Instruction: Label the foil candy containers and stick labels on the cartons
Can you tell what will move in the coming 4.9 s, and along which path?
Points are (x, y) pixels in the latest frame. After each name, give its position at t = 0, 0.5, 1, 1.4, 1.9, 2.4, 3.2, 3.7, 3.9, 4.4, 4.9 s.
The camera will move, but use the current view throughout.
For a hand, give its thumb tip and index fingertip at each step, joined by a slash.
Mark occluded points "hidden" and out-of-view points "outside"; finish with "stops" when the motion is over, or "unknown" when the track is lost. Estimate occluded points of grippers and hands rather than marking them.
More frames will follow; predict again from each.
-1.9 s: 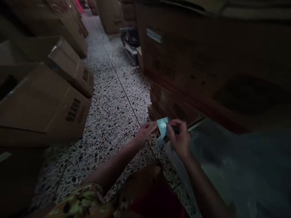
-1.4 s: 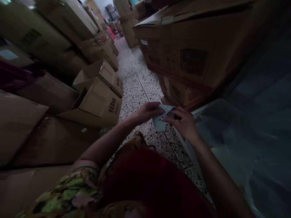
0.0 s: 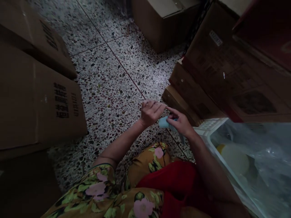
label strip roll with light blue backing: (166, 122) (168, 119) (180, 106) (182, 106) (181, 108) (180, 105) (169, 122) (168, 130) (167, 129) (164, 133) (165, 127)
small white number label: hidden (168, 103) (179, 79) (182, 78) stops
left hand: (162, 108)/(164, 107) (166, 99)/(165, 100) (177, 78)/(177, 79) (179, 76)/(179, 77) (182, 75)/(180, 73) (170, 75)/(169, 81) (167, 118)/(166, 115) (168, 119)/(168, 119) (167, 121)/(167, 122) (162, 120)/(164, 119) (163, 110)/(162, 112)
right hand: (168, 119)/(166, 108) (169, 112)/(168, 105) (181, 99)/(183, 87) (184, 94)/(182, 80) (185, 94)/(183, 80) (185, 100)/(191, 93) (172, 118)/(170, 117) (168, 122)/(167, 120) (168, 124)/(166, 123) (164, 127)/(162, 119) (166, 122)/(164, 115)

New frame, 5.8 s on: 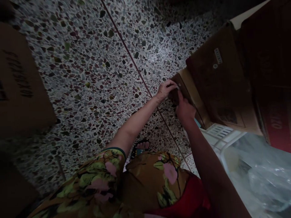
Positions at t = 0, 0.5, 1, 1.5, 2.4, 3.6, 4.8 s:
label strip roll with light blue backing: (197, 123) (194, 124) (188, 132) (180, 141) (236, 202) outside hidden
left hand: (177, 86)/(176, 87) (179, 87)/(175, 86) (175, 85)/(175, 78) (176, 93)/(169, 82) outside unknown
right hand: (179, 106)/(179, 91) (180, 105)/(181, 91) (179, 113)/(180, 99) (183, 140)/(179, 129) (241, 204)/(230, 177) unknown

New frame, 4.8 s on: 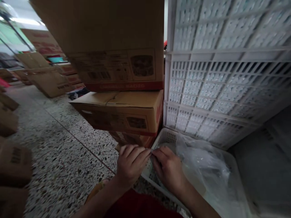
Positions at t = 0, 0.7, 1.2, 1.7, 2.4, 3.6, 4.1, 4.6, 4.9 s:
label strip roll with light blue backing: (152, 165) (141, 185) (126, 183) (104, 141) (118, 114) hidden hidden (41, 65) hidden
small white number label: hidden (150, 136) (154, 142) (143, 108) (125, 58) (92, 101) stops
left hand: (148, 154)/(150, 152) (131, 159)/(136, 152) (112, 145)/(118, 138) (63, 102)/(64, 106) (74, 51)/(70, 52) unknown
right hand: (152, 156)/(149, 156) (138, 171)/(133, 150) (124, 166)/(119, 152) (94, 119)/(92, 110) (103, 73)/(88, 52) unknown

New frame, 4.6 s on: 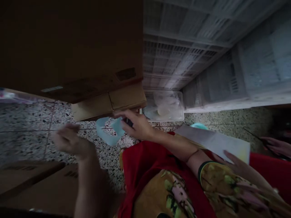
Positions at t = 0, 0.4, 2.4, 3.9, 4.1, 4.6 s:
label strip roll with light blue backing: (111, 130) (122, 140) hidden outside outside hidden
white and yellow paper slips: (216, 143) (216, 143) outside hidden outside outside
right hand: (121, 121)/(113, 115) (128, 139)/(127, 129) unknown

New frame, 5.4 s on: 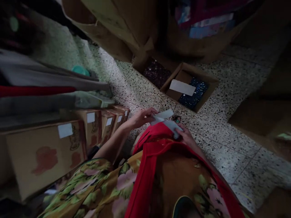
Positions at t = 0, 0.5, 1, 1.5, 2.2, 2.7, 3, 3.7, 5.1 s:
label strip roll with light blue backing: (166, 121) (149, 107) (158, 119) (234, 134) (257, 133) (274, 133) (288, 133) outside outside
torn piece of blue backing paper: hidden hidden hidden hidden (228, 128) (217, 124) (245, 148) hidden outside
left hand: (155, 120)/(157, 116) (128, 115)/(131, 108) (148, 117)/(148, 117) (230, 130)/(228, 129) (242, 130)/(230, 127) (227, 124)/(217, 120) (278, 138)/(270, 131) outside outside
right hand: (175, 128)/(175, 126) (162, 102)/(168, 100) (172, 109)/(171, 110) (237, 136)/(232, 137) unknown

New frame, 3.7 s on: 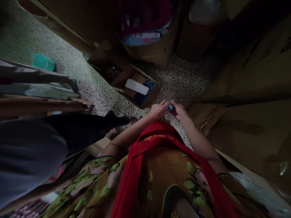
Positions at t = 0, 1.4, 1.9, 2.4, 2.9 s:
label strip roll with light blue backing: (170, 107) (161, 103) (149, 106) (116, 116) (86, 125)
torn piece of blue backing paper: hidden (144, 123) (144, 128) (123, 138) (74, 149)
left hand: (168, 111)/(170, 104) (154, 104)/(154, 100) (145, 102)/(143, 101) (106, 115)/(106, 113) (63, 144)/(63, 142)
right hand: (170, 99)/(171, 103) (167, 105)/(167, 103) (150, 104)/(151, 103) (110, 113)/(116, 111) (78, 122)/(86, 118)

